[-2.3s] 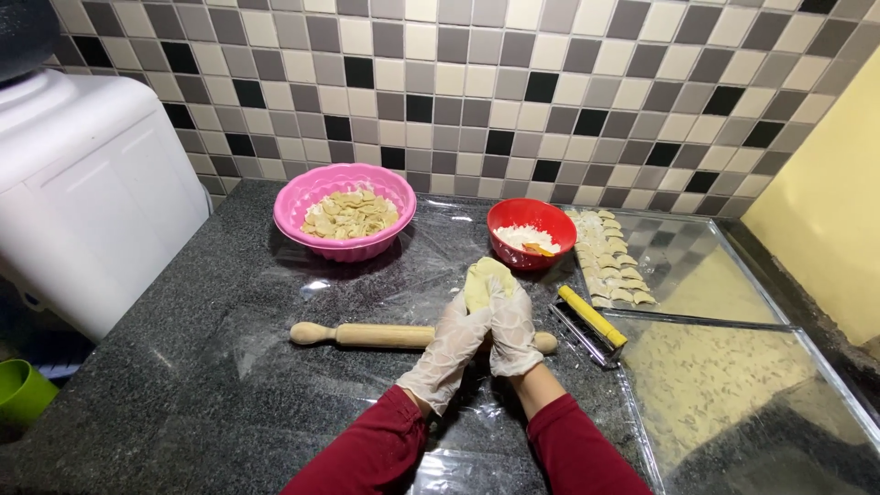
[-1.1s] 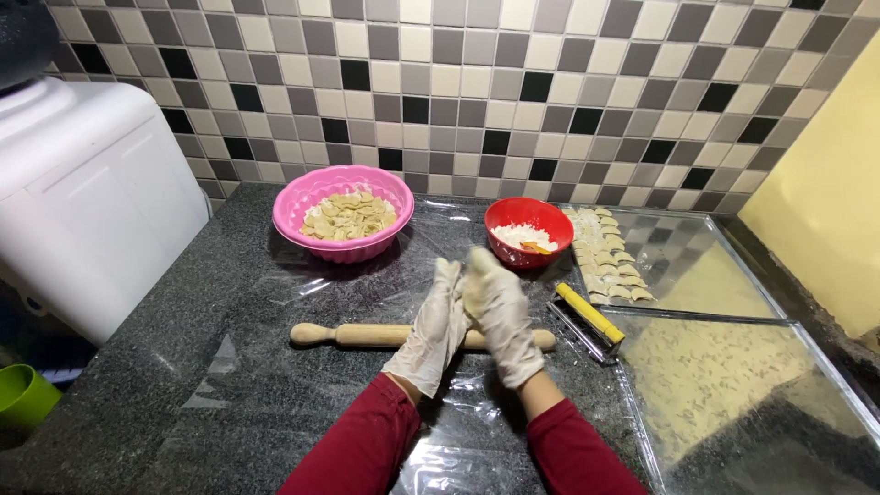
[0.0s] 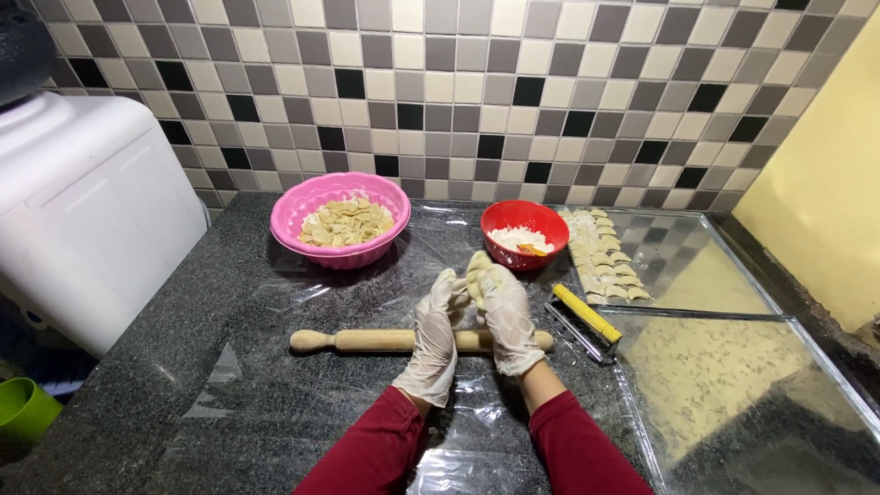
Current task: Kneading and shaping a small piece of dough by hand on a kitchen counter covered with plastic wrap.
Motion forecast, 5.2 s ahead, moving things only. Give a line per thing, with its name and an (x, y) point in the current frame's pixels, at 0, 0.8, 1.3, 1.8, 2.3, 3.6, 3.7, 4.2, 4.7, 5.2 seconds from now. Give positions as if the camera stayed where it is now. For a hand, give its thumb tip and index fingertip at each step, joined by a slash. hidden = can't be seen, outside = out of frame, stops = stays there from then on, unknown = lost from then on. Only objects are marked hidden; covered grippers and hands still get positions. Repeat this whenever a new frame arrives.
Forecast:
pale yellow lump of dough: (476, 286) (493, 314) (496, 302) (462, 309) hidden (469, 316) (463, 316) (473, 309) (484, 302) (456, 308)
left hand: (447, 273)/(461, 269) (444, 279)/(451, 272) (455, 280)/(465, 274) (472, 280)/(468, 279) (450, 278)/(459, 297) (461, 270)/(479, 291) (457, 271)/(474, 294) (465, 286)/(466, 261) (450, 277)/(467, 257) (449, 277)/(459, 281)
right hand: (479, 270)/(472, 262) (477, 286)/(479, 283) (503, 262)/(488, 274) (511, 269)/(480, 261) (446, 290)/(454, 268) (483, 273)/(484, 288) (482, 274)/(484, 283) (457, 279)/(469, 263) (486, 267)/(475, 292) (500, 295)/(458, 259)

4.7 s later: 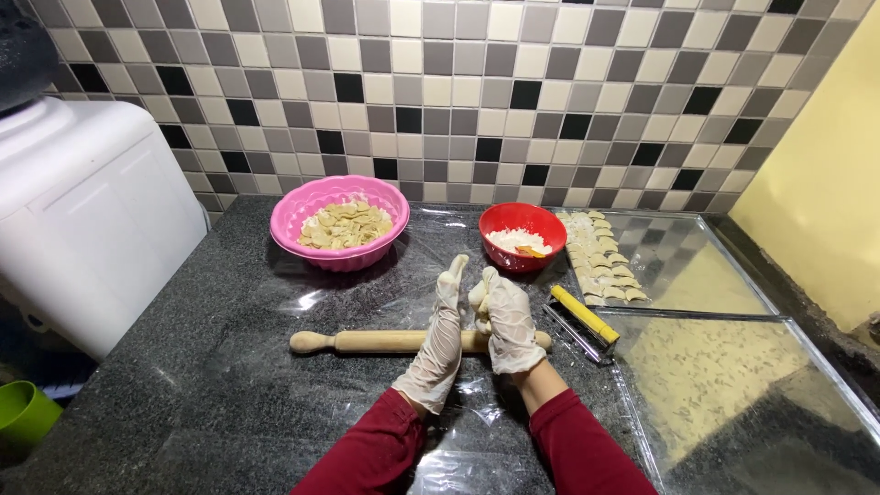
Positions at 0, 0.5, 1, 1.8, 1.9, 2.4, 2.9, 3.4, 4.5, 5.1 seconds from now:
pale yellow lump of dough: (483, 302) (455, 308) (478, 289) (474, 323) (467, 320) (462, 280) (473, 280) (475, 298) (468, 290) (465, 302)
left hand: (449, 277)/(465, 257) (448, 278)/(458, 282) (489, 282)/(481, 268) (459, 273)/(494, 285) (463, 276)/(493, 294) (434, 259)/(454, 241) (477, 276)/(475, 263) (464, 274)/(482, 287) (456, 270)/(468, 273) (456, 281)/(474, 299)
right hand: (484, 267)/(474, 292) (497, 294)/(457, 259) (485, 266)/(473, 271) (557, 263)/(475, 255) (557, 262)/(477, 258) (452, 290)/(471, 252) (466, 283)/(466, 264) (461, 279)/(462, 273) (456, 280)/(452, 281) (452, 302)/(446, 294)

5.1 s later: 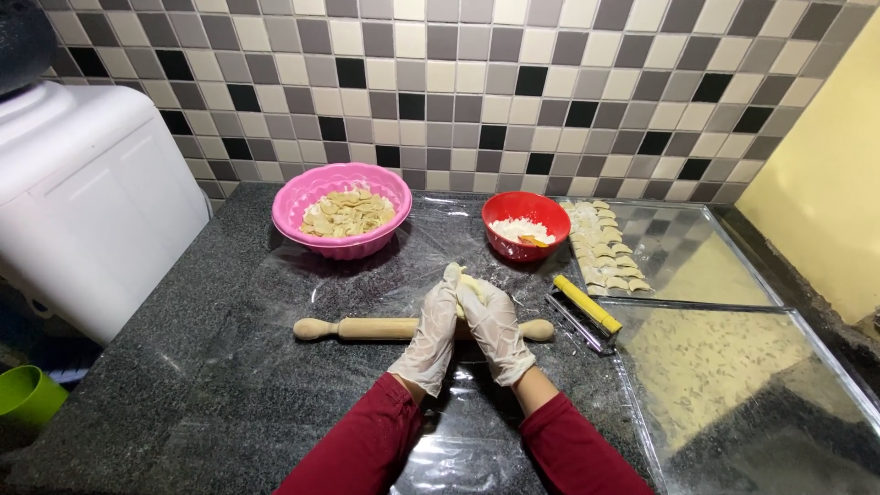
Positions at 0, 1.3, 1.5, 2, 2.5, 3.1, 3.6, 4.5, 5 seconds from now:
pale yellow lump of dough: (467, 290) (461, 296) (466, 294) (482, 285) (460, 305) (482, 294) (502, 284) (453, 313) (472, 286)
left hand: (458, 269)/(476, 287) (458, 266)/(469, 288) (482, 280)/(478, 274) (484, 270)/(471, 247) (440, 268)/(457, 294) (479, 287)/(488, 296) (478, 285)/(502, 292) (448, 253)/(466, 279) (466, 246)/(474, 257)
right hand: (454, 290)/(449, 281) (475, 273)/(466, 264) (472, 268)/(463, 259) (483, 267)/(475, 257) (485, 276)/(478, 263) (466, 278)/(468, 256) (475, 275)/(482, 269) (488, 254)/(466, 271) (498, 252)/(461, 261)

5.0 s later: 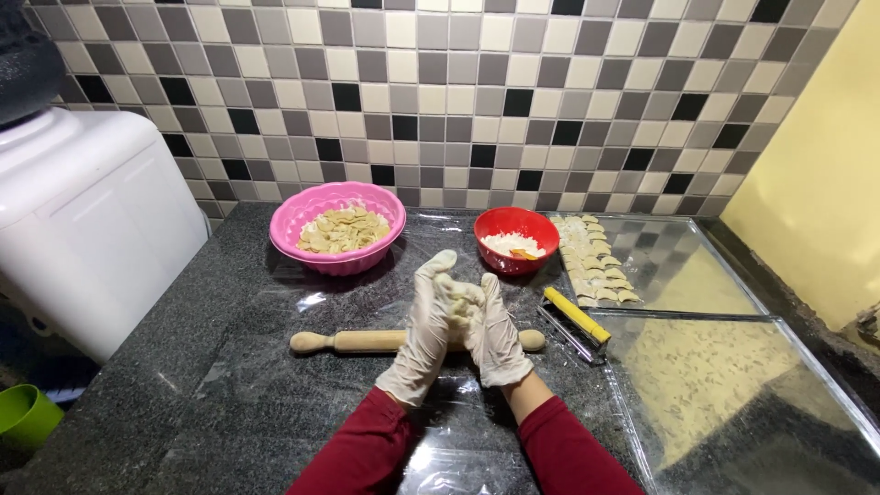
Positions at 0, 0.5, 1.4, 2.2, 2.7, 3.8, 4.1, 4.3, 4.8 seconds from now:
pale yellow lump of dough: (463, 300) (476, 315) (462, 315) (503, 305) (451, 290) (470, 322) (484, 310) (477, 310) (478, 319)
left hand: (456, 260)/(465, 271) (443, 262)/(456, 257) (451, 276)/(468, 298) (409, 261)/(435, 259) (470, 303)/(451, 256) (459, 302)/(470, 303) (477, 315)/(470, 295) (478, 310)/(471, 296) (468, 299)/(474, 318)
right hand: (489, 266)/(452, 275) (472, 303)/(464, 298) (487, 275)/(462, 279) (509, 265)/(482, 294) (481, 286)/(471, 280) (482, 286)/(471, 314) (487, 302)/(481, 307) (477, 319)/(474, 295) (472, 312)/(467, 303)

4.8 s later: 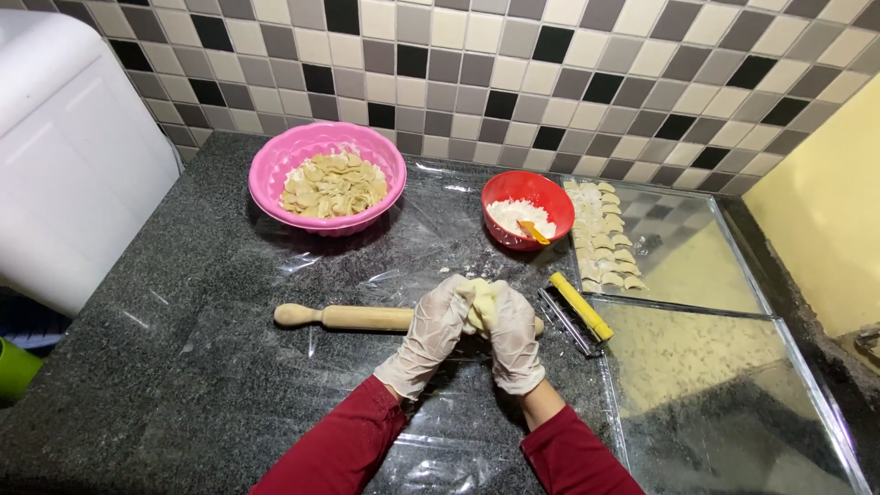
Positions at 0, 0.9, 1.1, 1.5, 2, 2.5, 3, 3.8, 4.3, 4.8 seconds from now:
pale yellow lump of dough: (480, 302) (484, 293) (475, 291) (480, 282) (473, 300) (477, 306) (465, 299) (489, 292) (489, 300) (477, 316)
left hand: (471, 281)/(476, 300) (475, 281)/(477, 282) (459, 273)/(466, 280) (474, 274)/(471, 283) (462, 275)/(466, 295) (477, 282)/(479, 292) (461, 278)/(473, 273) (475, 287)/(478, 297) (480, 306)/(480, 293) (468, 291)/(477, 297)
right hand: (475, 295)/(470, 284) (464, 290)/(473, 276) (458, 294)/(464, 268) (466, 294)/(479, 280) (479, 288)/(478, 283) (480, 299)/(472, 302) (471, 292)/(472, 286) (476, 290)/(484, 271) (489, 302)/(479, 295) (479, 291)/(480, 283)

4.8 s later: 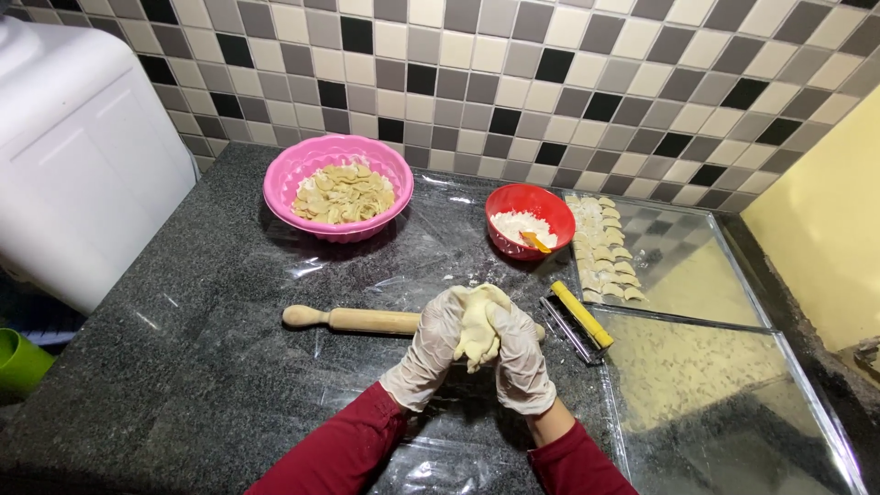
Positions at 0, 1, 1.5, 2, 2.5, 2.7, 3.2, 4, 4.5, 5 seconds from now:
pale yellow lump of dough: (478, 323) (499, 297) (501, 297) (505, 293) (496, 295) (488, 300) (502, 286) (478, 294) (482, 300) (480, 310)
left hand: (470, 299)/(478, 305) (484, 295)/(480, 288) (481, 291)/(486, 281) (492, 299)/(486, 278) (485, 301)/(477, 300) (475, 292)/(467, 306) (476, 286)/(483, 298) (481, 288)/(477, 290) stops
right hand: (481, 298)/(481, 291) (493, 300)/(496, 291) (498, 303)/(501, 297) (495, 297)/(503, 295) (470, 301)/(473, 291) (467, 301)/(473, 296) (474, 295)/(491, 286) (458, 317)/(461, 303) (451, 319)/(451, 300) (471, 289)/(463, 291)

